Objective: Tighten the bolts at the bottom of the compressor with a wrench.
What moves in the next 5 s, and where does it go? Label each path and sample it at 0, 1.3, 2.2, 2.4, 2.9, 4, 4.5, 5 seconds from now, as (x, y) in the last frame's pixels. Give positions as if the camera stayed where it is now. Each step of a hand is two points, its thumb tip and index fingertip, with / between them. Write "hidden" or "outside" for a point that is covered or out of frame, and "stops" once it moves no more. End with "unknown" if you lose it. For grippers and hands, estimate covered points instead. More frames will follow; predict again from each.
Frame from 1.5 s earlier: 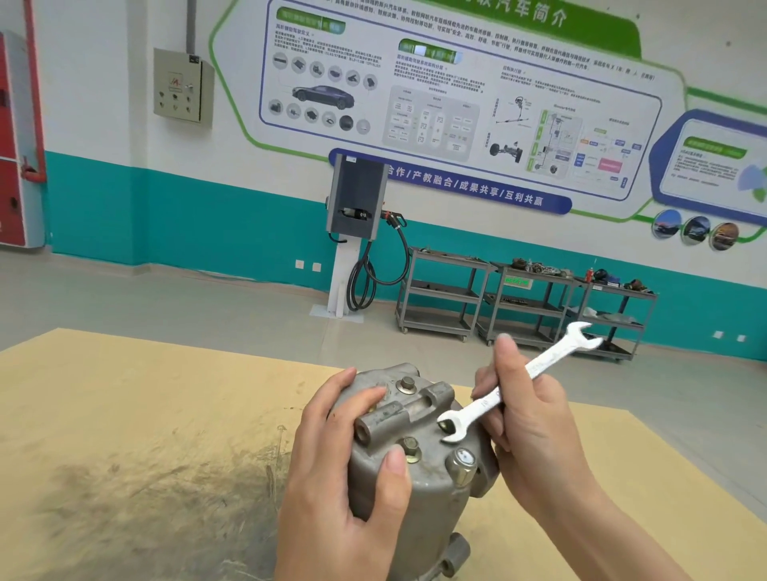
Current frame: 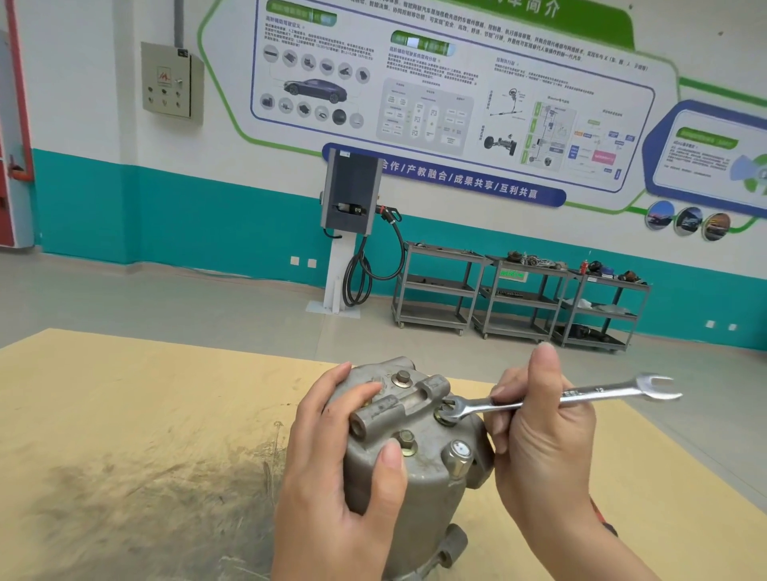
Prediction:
silver open-end wrench: (554, 398) (555, 359) (491, 354) (500, 357) (541, 388) (554, 474) (453, 391) (558, 359)
right hand: (557, 345)/(497, 401) (545, 307)/(510, 382) (473, 304)/(472, 366) (488, 307)/(479, 372) (555, 338)/(502, 398) (491, 377)/(490, 453) (393, 350)/(446, 408) (505, 313)/(503, 373)

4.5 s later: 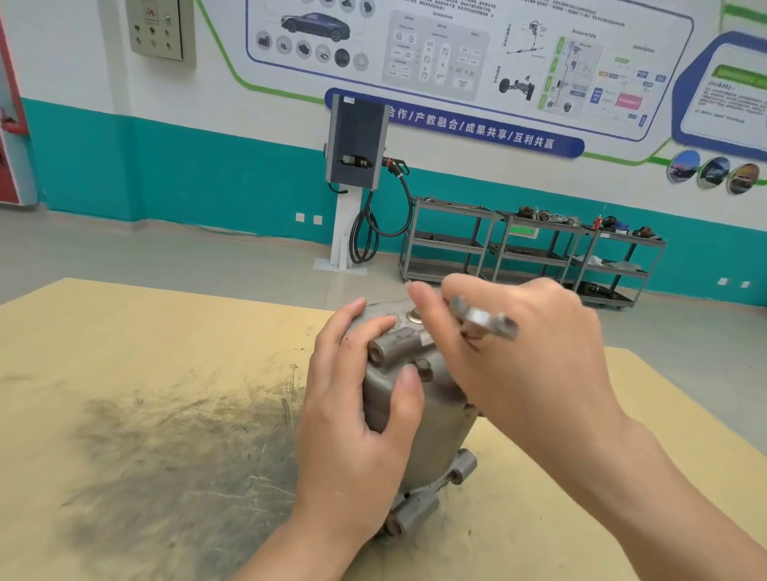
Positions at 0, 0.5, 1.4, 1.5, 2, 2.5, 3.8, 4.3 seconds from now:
silver open-end wrench: (470, 321) (576, 294) (554, 311) (558, 310) (542, 309) (561, 310) (556, 499) (536, 525)
left hand: (410, 365)/(409, 315) (410, 366)/(406, 319) (408, 365)/(402, 321) (406, 364)/(400, 320) (406, 363)/(402, 322) (408, 363)/(400, 320) (358, 325)/(382, 304) (361, 322)/(394, 310)
right hand: (410, 281)/(462, 338) (523, 250)/(518, 308) (535, 255)/(521, 320) (538, 250)/(518, 320) (511, 253)/(504, 315) (526, 246)/(504, 325) (519, 487)/(522, 487) outside/(518, 531)

